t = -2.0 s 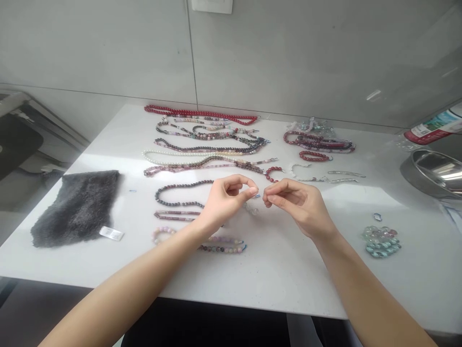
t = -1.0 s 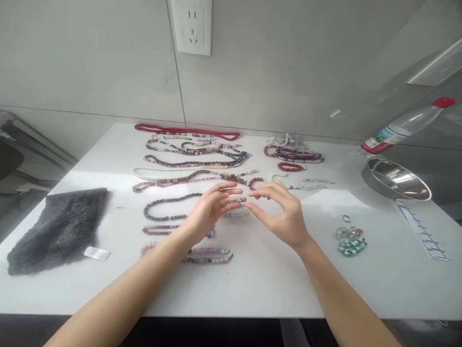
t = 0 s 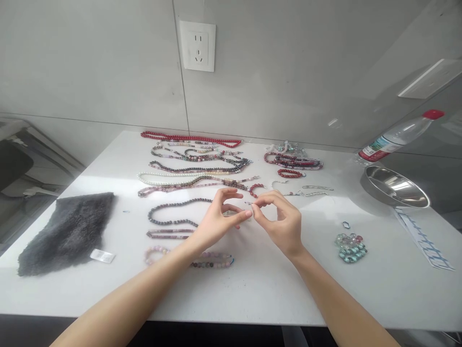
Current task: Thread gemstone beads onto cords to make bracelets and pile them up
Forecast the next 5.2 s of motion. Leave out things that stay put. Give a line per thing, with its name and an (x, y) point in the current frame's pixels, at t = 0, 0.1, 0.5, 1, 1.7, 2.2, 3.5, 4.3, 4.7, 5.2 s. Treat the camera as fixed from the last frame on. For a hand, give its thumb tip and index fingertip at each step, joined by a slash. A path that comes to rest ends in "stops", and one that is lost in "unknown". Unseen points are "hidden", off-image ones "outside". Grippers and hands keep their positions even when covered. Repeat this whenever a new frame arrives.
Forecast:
thin clear cord with small beads: (250, 206) (244, 211) (244, 211) (244, 208) (246, 216) (252, 219) (245, 205) stops
left hand: (250, 208)/(242, 193) (245, 202)/(245, 202) (244, 204)/(243, 209) (244, 205)/(243, 211) (240, 203)/(247, 204) (243, 208)/(250, 214) (241, 210)/(247, 202) (238, 205)/(242, 199) (239, 205)/(242, 205) (238, 206)/(242, 209)
right hand: (256, 205)/(257, 208) (257, 207)/(257, 209) (250, 214)/(246, 216) (251, 211)/(247, 211) (273, 200)/(269, 200) (356, 225)/(354, 225) (253, 206)/(246, 211) (247, 203)/(243, 208) (245, 201)/(247, 208) (243, 202)/(244, 208)

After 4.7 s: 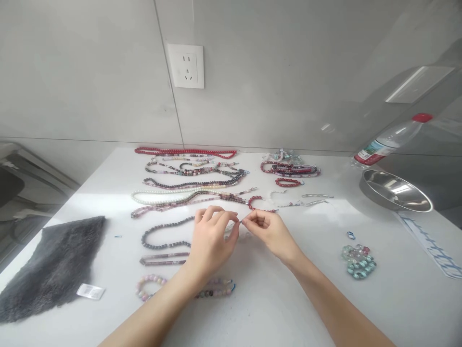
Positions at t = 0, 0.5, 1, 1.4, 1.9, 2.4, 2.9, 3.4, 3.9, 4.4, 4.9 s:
right hand: (241, 219)/(244, 225) (239, 221)/(241, 226) (240, 220)/(242, 227) (241, 221)/(244, 229) (246, 224)/(247, 227) (244, 226)/(246, 228) (243, 224)/(243, 227) (245, 218)/(238, 212) (239, 221)/(236, 222) (241, 222)/(239, 224) (242, 224)/(242, 227)

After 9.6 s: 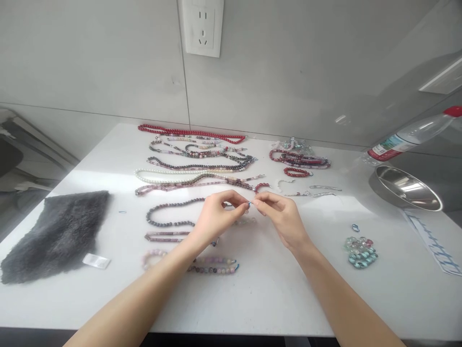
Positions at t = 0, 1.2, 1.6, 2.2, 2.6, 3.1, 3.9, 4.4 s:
left hand: (248, 205)/(249, 207) (246, 199)/(244, 199) (246, 201)/(244, 194) (249, 203)/(245, 198) (247, 205)/(248, 198) (245, 204)/(247, 196) (245, 204)/(244, 201) (247, 204)/(247, 202)

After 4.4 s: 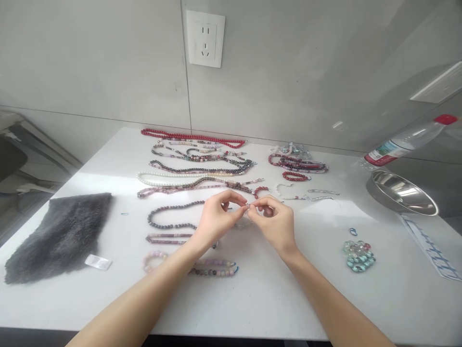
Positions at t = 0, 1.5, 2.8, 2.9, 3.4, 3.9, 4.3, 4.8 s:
thin clear cord with small beads: (248, 206) (250, 205) (252, 206) (252, 206) (252, 204) (252, 218) stops
right hand: (252, 207)/(253, 210) (252, 202)/(251, 209) (254, 203)/(256, 212) (254, 202)/(256, 212) (258, 196)/(262, 207) (369, 230)/(367, 230) (364, 236)/(364, 240) (364, 237)/(356, 240)

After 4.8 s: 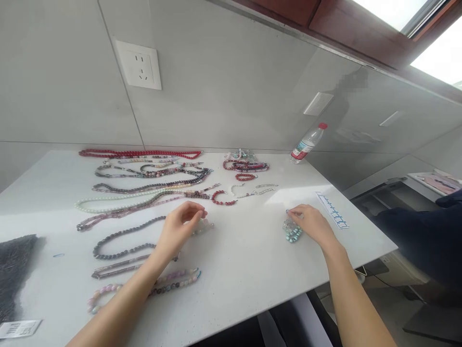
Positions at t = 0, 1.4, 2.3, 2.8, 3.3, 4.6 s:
thin clear cord with small beads: (205, 221) (205, 219) (203, 219) (203, 216) (204, 210) (204, 210)
right hand: (291, 213)/(288, 217) (220, 217)/(219, 222) (219, 207)/(218, 209) (212, 209)/(210, 213) (209, 203)/(208, 207) (211, 204)/(210, 204)

